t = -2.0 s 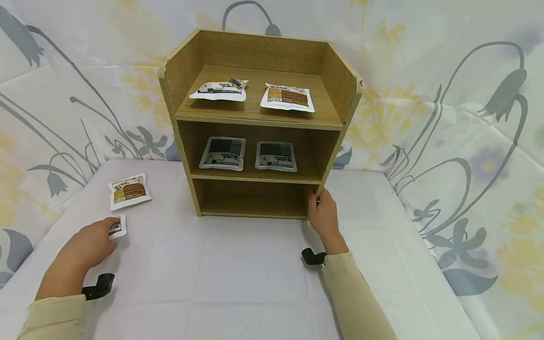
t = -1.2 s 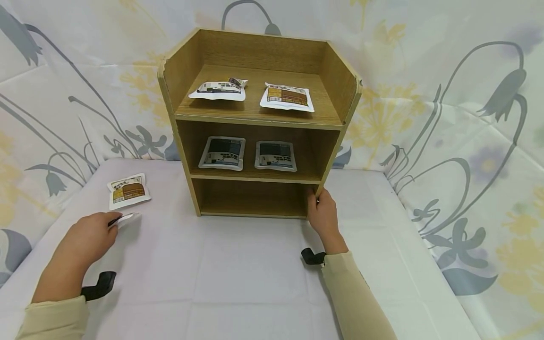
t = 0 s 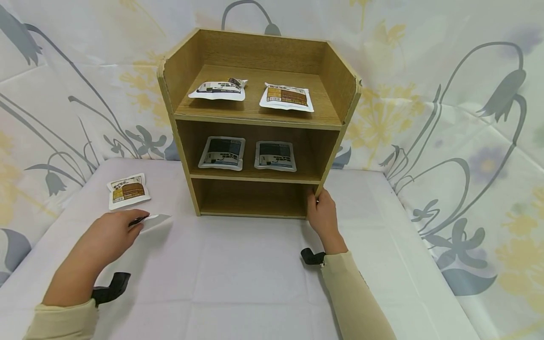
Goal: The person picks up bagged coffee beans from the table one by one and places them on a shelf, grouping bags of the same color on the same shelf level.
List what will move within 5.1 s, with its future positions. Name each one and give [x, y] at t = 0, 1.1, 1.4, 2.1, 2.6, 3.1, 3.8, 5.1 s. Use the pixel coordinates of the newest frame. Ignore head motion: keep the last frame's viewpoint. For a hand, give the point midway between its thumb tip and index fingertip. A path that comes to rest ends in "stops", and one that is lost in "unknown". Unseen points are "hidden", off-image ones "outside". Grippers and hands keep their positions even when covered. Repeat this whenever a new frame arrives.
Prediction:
white coffee bag with dark printed label: [150, 222] [193, 212] [203, 208] [219, 205] [226, 204] [237, 204] [257, 206] [283, 207]
left hand: [151, 223] [189, 213] [199, 209] [216, 204] [224, 204] [235, 204] [256, 207] [285, 212]

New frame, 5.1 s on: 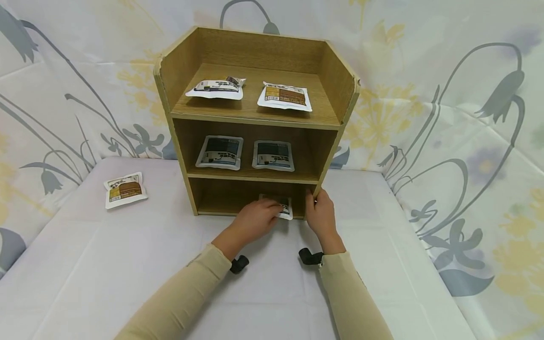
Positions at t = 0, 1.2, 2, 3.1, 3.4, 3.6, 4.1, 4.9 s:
white coffee bag with dark printed label: [280, 207] [280, 197] [280, 197] [276, 196] stops
left hand: [283, 212] [283, 208] [282, 208] [264, 210] [257, 213] [251, 214] [235, 216] [210, 218]

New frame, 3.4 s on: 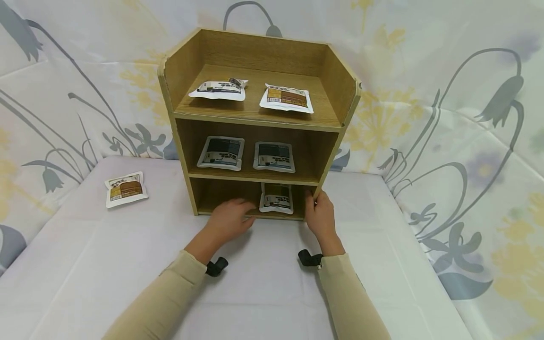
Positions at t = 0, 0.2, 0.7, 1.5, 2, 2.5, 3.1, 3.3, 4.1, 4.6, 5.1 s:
left hand: [258, 213] [252, 214] [236, 216] [211, 219] [195, 214] [182, 206] [165, 195] [162, 193] [148, 193] [144, 192] [147, 196]

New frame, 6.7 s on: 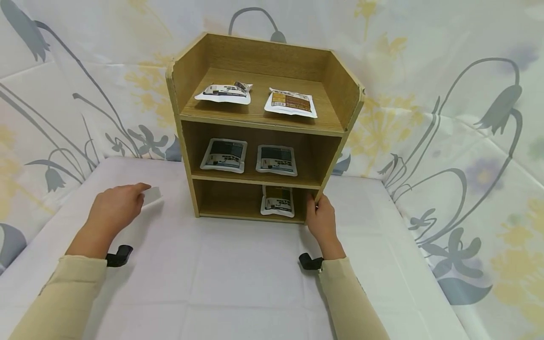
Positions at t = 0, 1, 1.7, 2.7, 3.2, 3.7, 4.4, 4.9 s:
white coffee bag with brown and yellow label: [150, 195] [167, 208] [181, 212] [212, 206] [226, 205] [236, 206] [243, 204] [239, 199]
left hand: [150, 192] [169, 203] [183, 206] [212, 202] [225, 202] [235, 203] [240, 206] [244, 207]

